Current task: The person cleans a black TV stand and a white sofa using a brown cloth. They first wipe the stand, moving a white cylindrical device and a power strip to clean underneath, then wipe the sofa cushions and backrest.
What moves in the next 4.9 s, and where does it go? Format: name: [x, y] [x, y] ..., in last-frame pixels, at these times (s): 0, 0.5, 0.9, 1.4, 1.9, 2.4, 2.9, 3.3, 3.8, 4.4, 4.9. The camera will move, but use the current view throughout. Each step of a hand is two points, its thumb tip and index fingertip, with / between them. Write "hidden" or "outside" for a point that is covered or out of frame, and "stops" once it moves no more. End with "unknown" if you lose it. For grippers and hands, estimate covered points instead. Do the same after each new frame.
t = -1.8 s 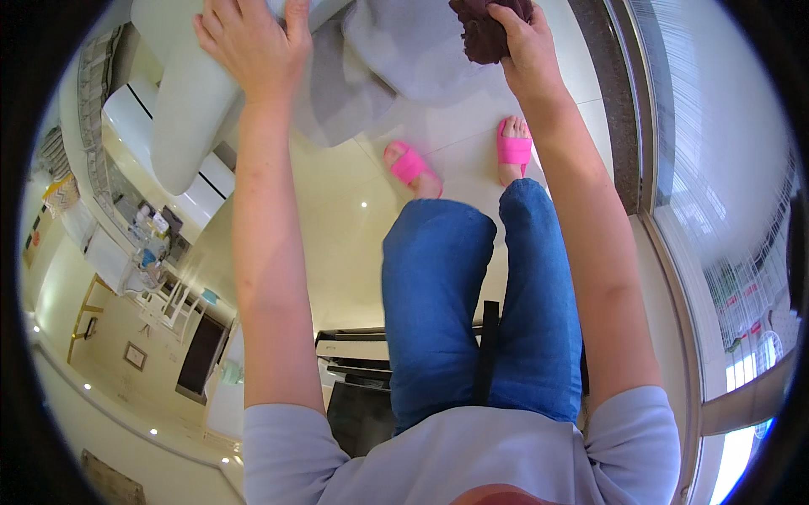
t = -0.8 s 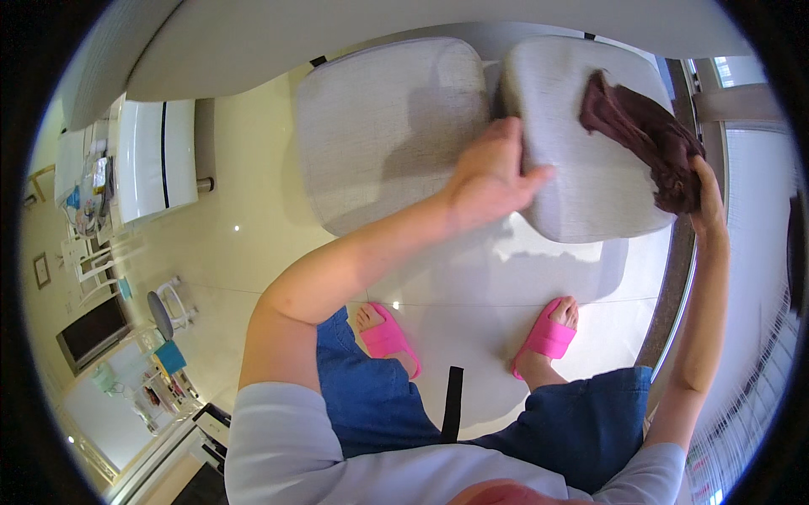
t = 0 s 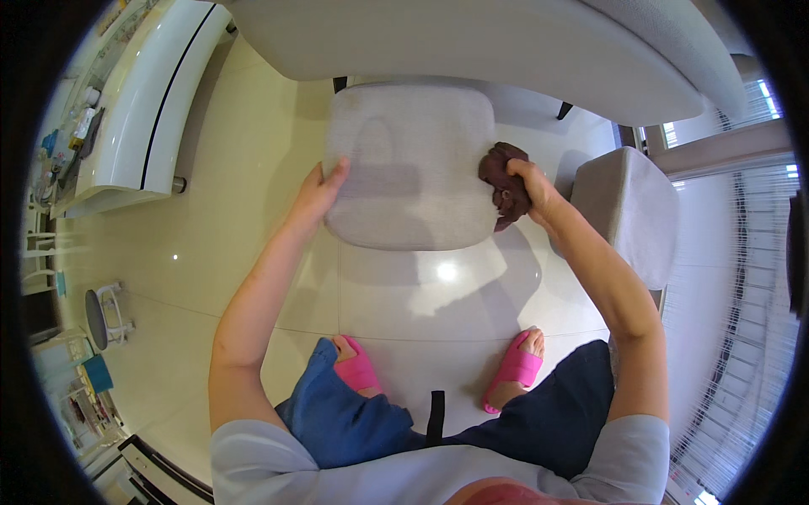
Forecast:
brown cloth: [504, 183] [316, 254] [587, 68] [554, 25] [306, 56] [594, 96] [660, 128] [533, 100] [348, 85] [303, 64] [426, 94]
gray fabric cube stool: [411, 167] [264, 242] [254, 240] stops
left hand: [343, 159]/[329, 156] [197, 233]/[190, 232] [446, 149]/[439, 84] [409, 157]/[399, 108] [333, 164]/[327, 139] [426, 176]/[432, 155] [500, 151]/[503, 133] [435, 141]/[426, 123] [345, 86]/[322, 72] [313, 64]/[273, 60] [443, 78]/[448, 79]
right hand: [501, 171]/[491, 170] [309, 242]/[306, 240] [582, 82]/[618, 58] [528, 35]/[580, 18] [304, 93]/[285, 91] [609, 84]/[625, 79] [663, 125]/[662, 119] [562, 90]/[551, 72] [362, 76]/[356, 82] [397, 76]/[372, 54] [488, 110]/[503, 81]

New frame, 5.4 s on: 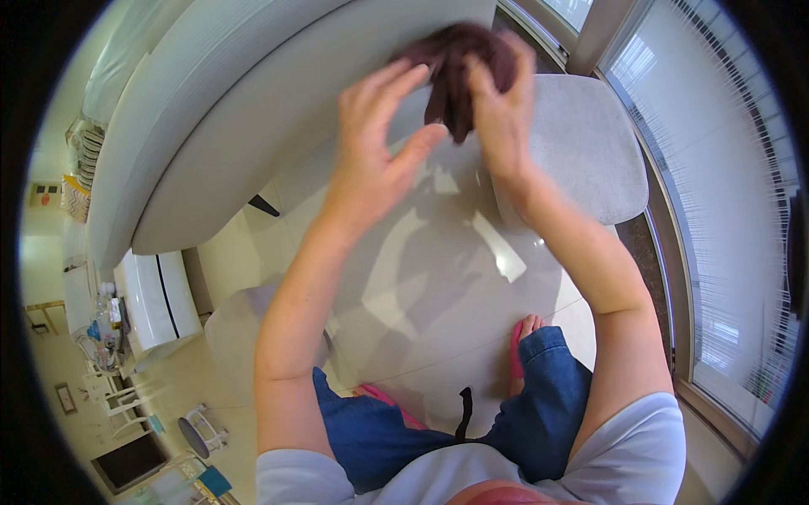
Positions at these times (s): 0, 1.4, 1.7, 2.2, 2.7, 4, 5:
brown cloth: [458, 66] [367, 128] [277, 199] [328, 298] [403, 176] [510, 127] [533, 7]
gray fabric cube stool: [579, 149] [579, 149] [579, 149] [579, 149] [579, 149] [436, 174] [411, 117]
gray fabric cube stool: [247, 338] [247, 338] [271, 345] [280, 323] [320, 244] stops
left hand: [436, 128]/[418, 77] [239, 255]/[223, 226] [212, 333]/[200, 328] [237, 326]/[244, 328] [266, 257]/[263, 258] [287, 238]/[269, 214] outside
right hand: [465, 56]/[490, 33] [369, 116]/[383, 117] [278, 182]/[282, 174] [307, 283]/[308, 276] [405, 130]/[399, 134] [510, 105]/[505, 108] [506, 1]/outside

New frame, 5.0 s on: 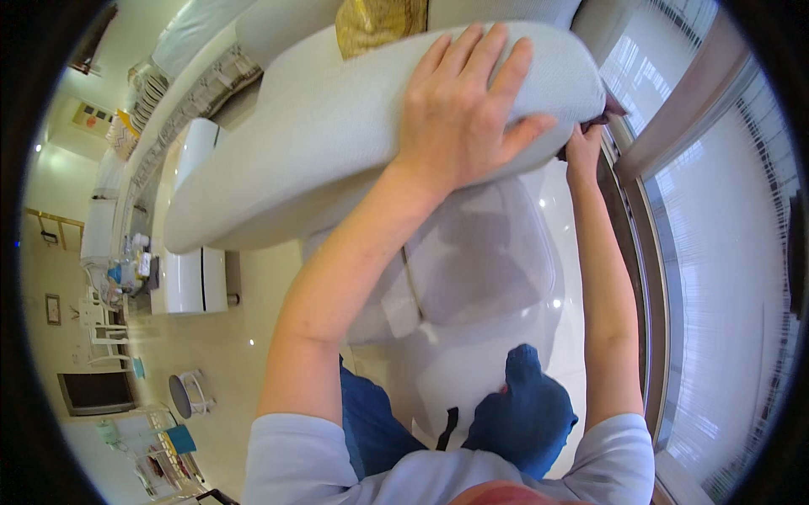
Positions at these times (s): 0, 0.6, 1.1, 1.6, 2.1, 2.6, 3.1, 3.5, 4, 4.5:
brown cloth: [594, 120] [542, 184] [548, 251] [594, 127] [458, 183] [343, 263] [376, 276] hidden outside outside
gray fabric cube stool: [478, 252] [465, 256] [473, 314] [481, 318] stops
gray fabric cube stool: [373, 290] [372, 273] [365, 330] [369, 335] stops
left hand: [540, 114]/[530, 51] [380, 231]/[361, 205] [387, 291]/[371, 260] [202, 230]/[178, 236] [166, 177]/[163, 181] [182, 181]/[185, 176] [239, 314]/[184, 289] unknown
right hand: [573, 110]/[579, 97] [531, 172]/[538, 169] [549, 243]/[552, 230] [614, 87]/[589, 87] [452, 132]/[460, 125] [334, 254]/[339, 221] [381, 256]/[372, 242] unknown

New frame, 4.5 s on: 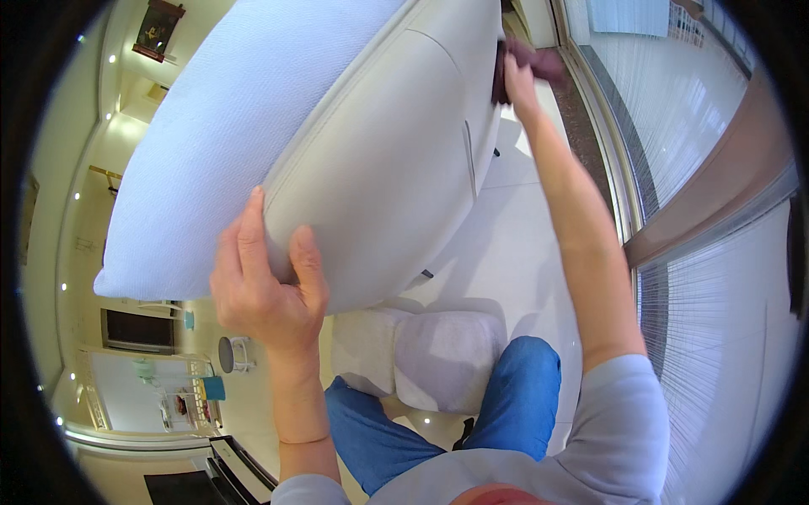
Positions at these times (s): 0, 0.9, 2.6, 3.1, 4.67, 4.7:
brown cloth: [521, 68] [486, 193] [423, 249] [342, 293] [285, 250] [305, 251]
left hand: [292, 229]/[253, 198] [307, 200]/[279, 179] unknown
right hand: [497, 56]/[497, 52] [464, 189]/[475, 173] [419, 236]/[406, 233] [329, 297]/[339, 283] [290, 236]/[264, 227] [302, 225]/[277, 215]

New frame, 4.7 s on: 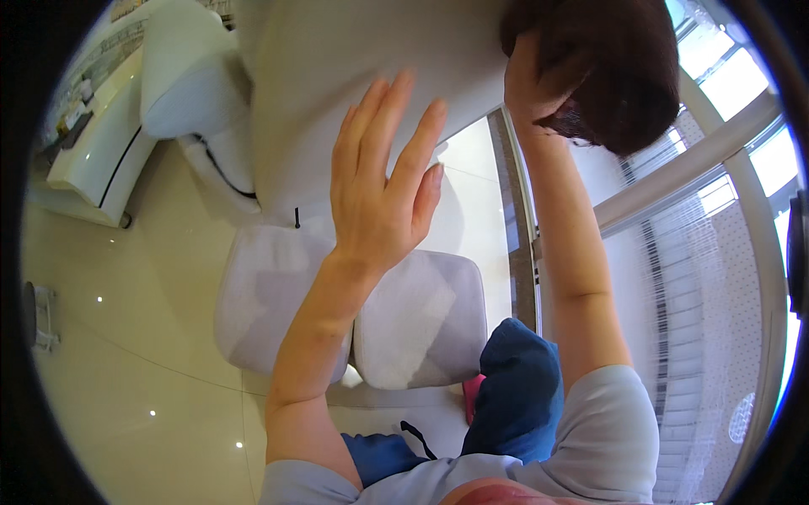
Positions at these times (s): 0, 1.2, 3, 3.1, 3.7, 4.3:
brown cloth: [604, 69] [438, 118] [341, 179] [341, 178] [319, 197] [379, 181]
left hand: [430, 161]/[441, 111] [515, 80]/[539, 64] [259, 146]/[256, 136] [275, 150]/[273, 143] [318, 220]/[300, 161] [379, 195]/[361, 146]
right hand: [502, 37]/[528, 12] [467, 97]/[459, 92] [339, 165]/[330, 174] [338, 171]/[332, 173] [337, 198]/[317, 177] [374, 219]/[371, 112]

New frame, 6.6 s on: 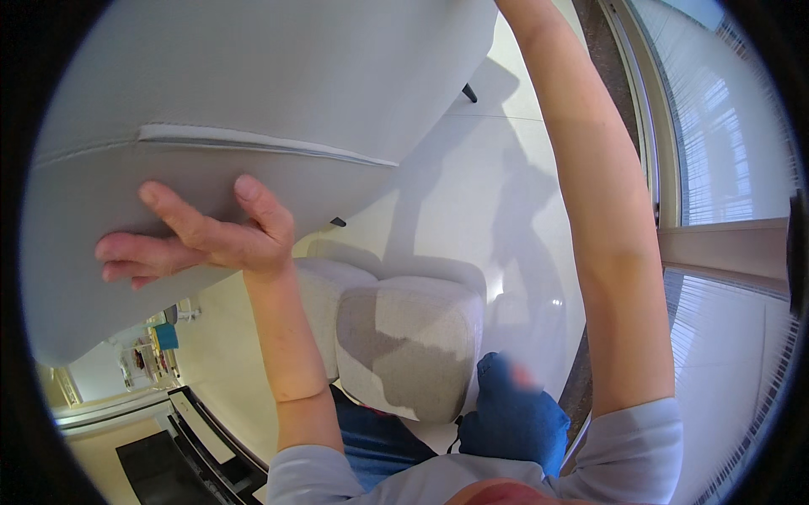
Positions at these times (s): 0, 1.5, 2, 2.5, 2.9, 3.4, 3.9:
brown cloth: hidden [263, 259] [273, 253] [75, 298] [146, 203] [381, 146] [370, 170]
left hand: [247, 173]/[145, 185] [213, 277]/[212, 275] [198, 272]/[193, 267] [183, 286]/[150, 281] [200, 268]/[175, 250] [191, 269]/[178, 245] [192, 276]/[175, 247]

